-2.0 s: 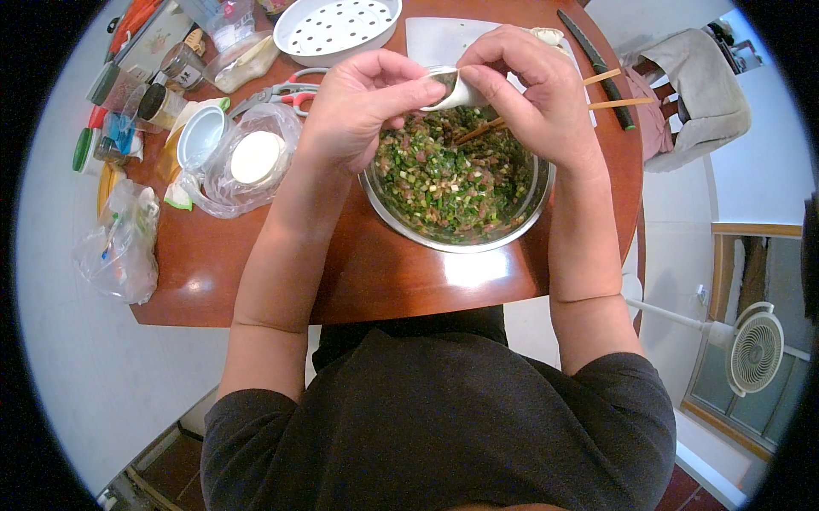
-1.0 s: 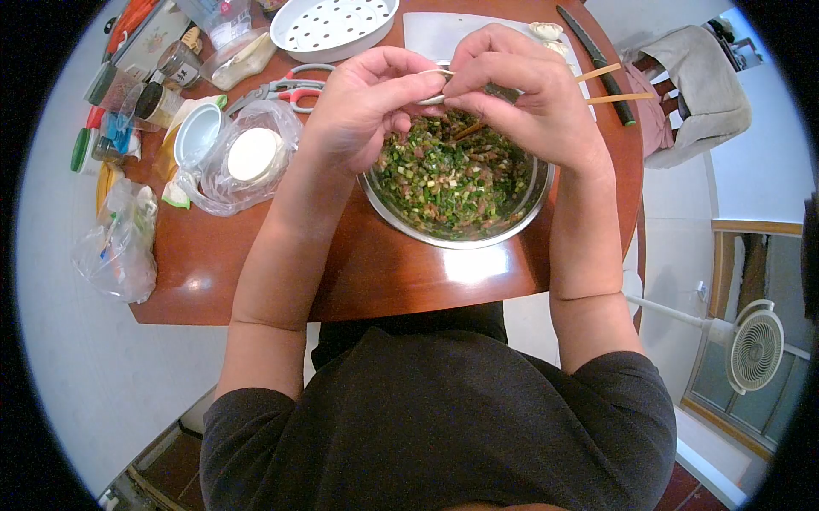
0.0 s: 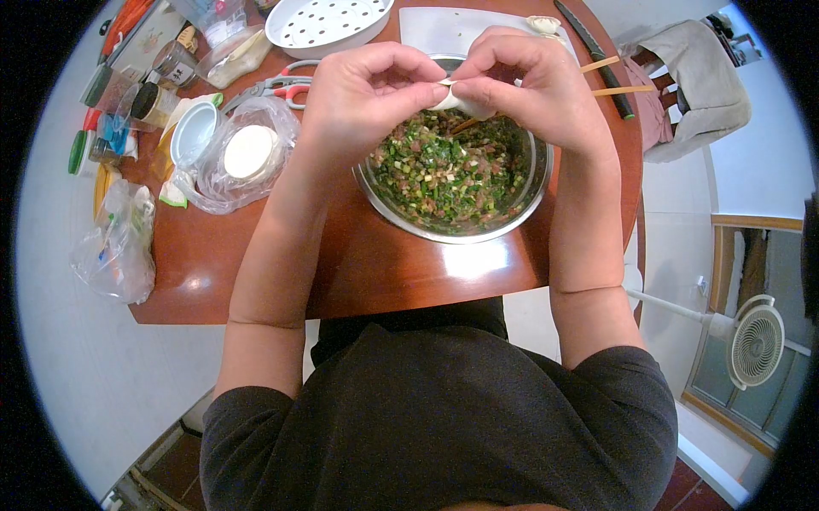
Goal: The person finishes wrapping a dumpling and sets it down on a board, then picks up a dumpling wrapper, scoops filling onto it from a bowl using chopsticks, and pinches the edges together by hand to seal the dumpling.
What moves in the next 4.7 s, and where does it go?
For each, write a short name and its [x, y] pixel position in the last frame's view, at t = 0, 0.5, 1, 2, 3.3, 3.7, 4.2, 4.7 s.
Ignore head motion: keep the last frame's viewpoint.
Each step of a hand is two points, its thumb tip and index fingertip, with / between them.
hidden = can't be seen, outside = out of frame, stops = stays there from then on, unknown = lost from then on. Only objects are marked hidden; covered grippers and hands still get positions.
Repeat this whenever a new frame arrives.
white dumpling: [453, 98] [458, 68] [454, 60] [454, 63] [417, 23] [435, 19] [442, 30] [443, 45]
left hand: [439, 93]/[440, 78] [410, 42]/[422, 23] [455, 77]/[458, 38] [454, 79]/[459, 47] [401, 34]/[408, 12] [388, 32]/[397, 16] [398, 47]/[401, 30] [409, 49]/[420, 34]
right hand: [464, 88]/[464, 83] [478, 51]/[472, 49] [469, 53]/[465, 35] [475, 46]/[475, 42] [454, 52]/[450, 36] [479, 31]/[472, 24] [483, 38]/[478, 31] [484, 51]/[488, 46]

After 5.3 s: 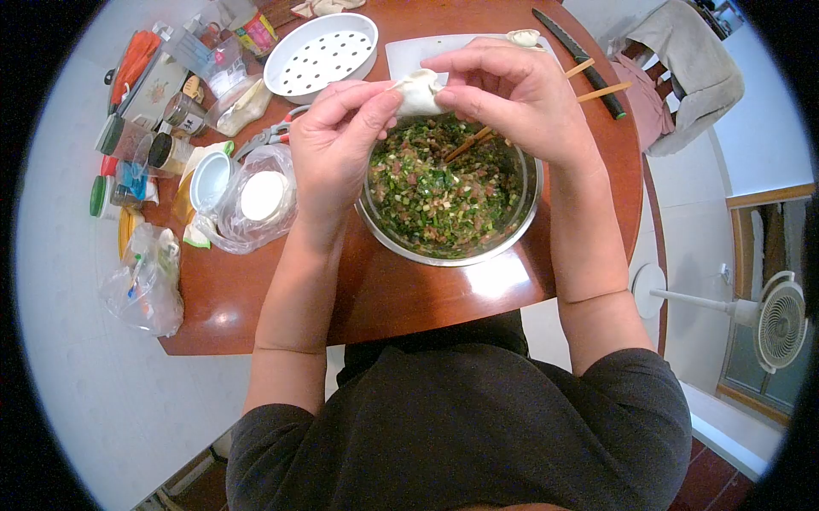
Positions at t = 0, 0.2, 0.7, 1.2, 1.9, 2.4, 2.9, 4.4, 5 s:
white dumpling: [418, 95] [419, 95] [421, 111] [424, 123] [427, 129] [426, 132] [428, 136] [415, 123] [420, 124]
left hand: [393, 99]/[396, 85] [393, 100]/[396, 82] [405, 111]/[413, 89] [412, 116]/[415, 100] [414, 119]/[412, 110] [412, 119]/[406, 111] [418, 125]/[412, 111] [385, 88]/[411, 85] [412, 109]/[421, 95]
right hand: [446, 97]/[430, 73] [444, 95]/[429, 74] [444, 99]/[429, 86] [439, 111]/[433, 104] [438, 108]/[429, 101] [440, 121]/[434, 113] [439, 120]/[426, 113] [446, 102]/[438, 91] [441, 111]/[447, 101]

